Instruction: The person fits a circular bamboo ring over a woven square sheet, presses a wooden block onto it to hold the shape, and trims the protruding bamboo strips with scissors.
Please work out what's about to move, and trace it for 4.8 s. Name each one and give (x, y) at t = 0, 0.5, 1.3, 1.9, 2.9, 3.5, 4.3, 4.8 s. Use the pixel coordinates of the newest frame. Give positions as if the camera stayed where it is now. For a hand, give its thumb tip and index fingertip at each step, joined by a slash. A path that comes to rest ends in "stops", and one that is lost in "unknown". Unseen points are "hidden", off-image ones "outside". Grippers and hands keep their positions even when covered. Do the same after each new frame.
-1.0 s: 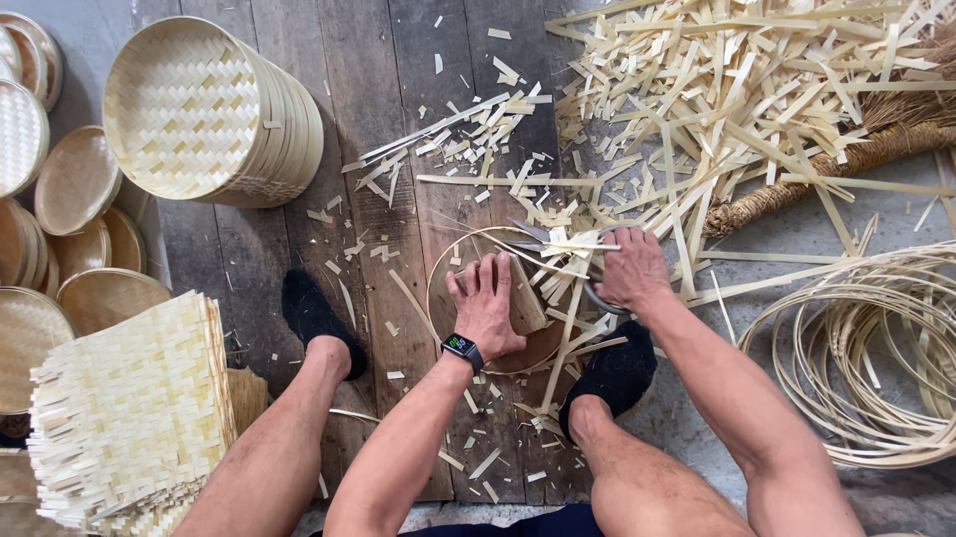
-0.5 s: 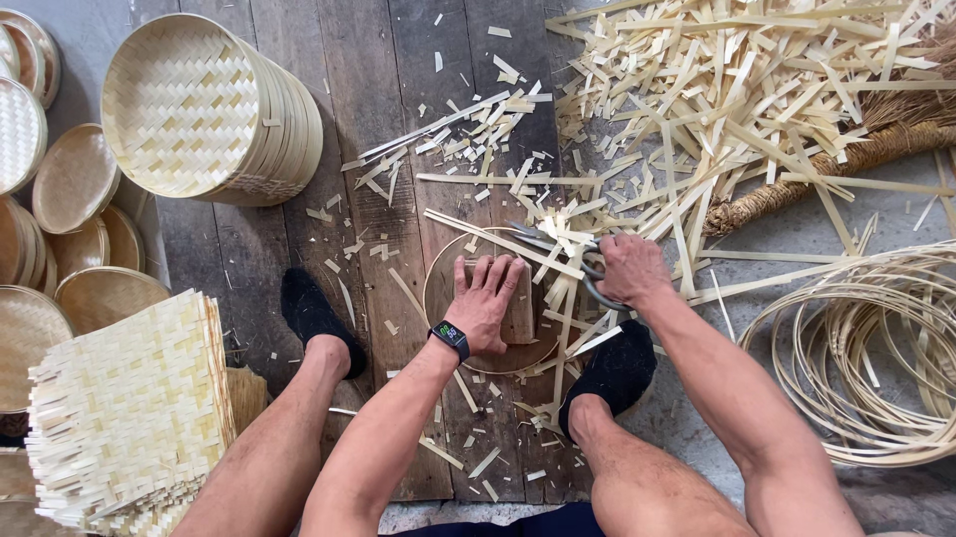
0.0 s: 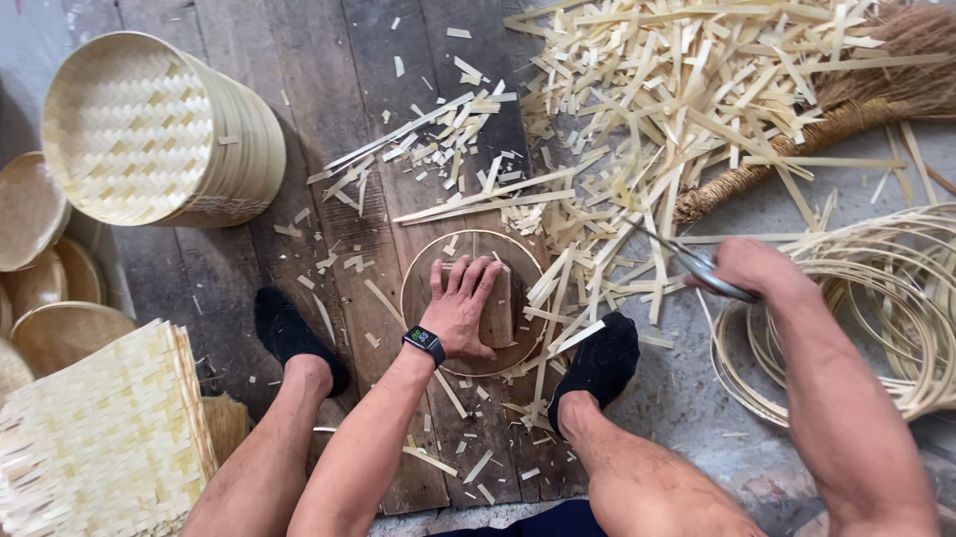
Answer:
metal scissors: (690, 263) (684, 182) (624, 244) stops
round wooden block with square handle: (475, 303) (489, 293) (489, 293) (489, 293) (480, 306) (477, 286) (476, 280) (483, 273)
round woven bamboo tray with ring rim: (475, 303) (477, 298) (477, 298) (492, 301) (483, 306) (481, 284) (476, 280) (464, 277)
bunch of bamboo strip offcuts: (590, 239) (634, 198) hidden hidden hidden hidden hidden hidden
left hand: (491, 359)/(493, 262) (558, 298)/(555, 267) (506, 236)/(491, 229) (531, 235)/(522, 228) (417, 316)/(418, 321) (457, 345)/(449, 344) (388, 333)/(380, 328) (427, 287)/(422, 297)
right hand: (680, 285)/(717, 287) (672, 194)/(702, 202) (591, 277)/(610, 255) (553, 284)/(559, 284) (549, 305)/(559, 295) (550, 306)/(554, 303) (492, 289)/(545, 241) (484, 282)/(554, 233)

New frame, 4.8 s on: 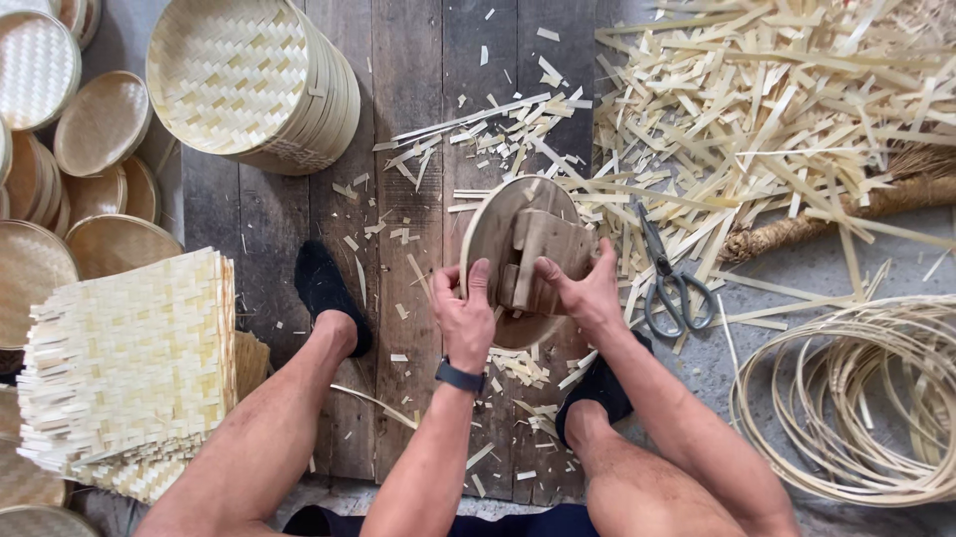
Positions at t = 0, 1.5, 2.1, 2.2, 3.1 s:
round wooden block with square handle: (535, 263) (574, 287) (553, 303) (549, 311) (530, 307)
round woven bamboo tray with ring rim: (515, 263) (438, 233) (500, 275) (510, 276) (498, 229)
left hand: (480, 264)/(470, 273) (337, 201)/(368, 216) (427, 216)/(442, 221) (440, 214)/(453, 219) (483, 313)/(499, 292)
right hand: (538, 269)/(609, 239) (619, 295)/(579, 282) (578, 327)/(568, 312) (580, 328)/(581, 307) (598, 323)/(597, 317)

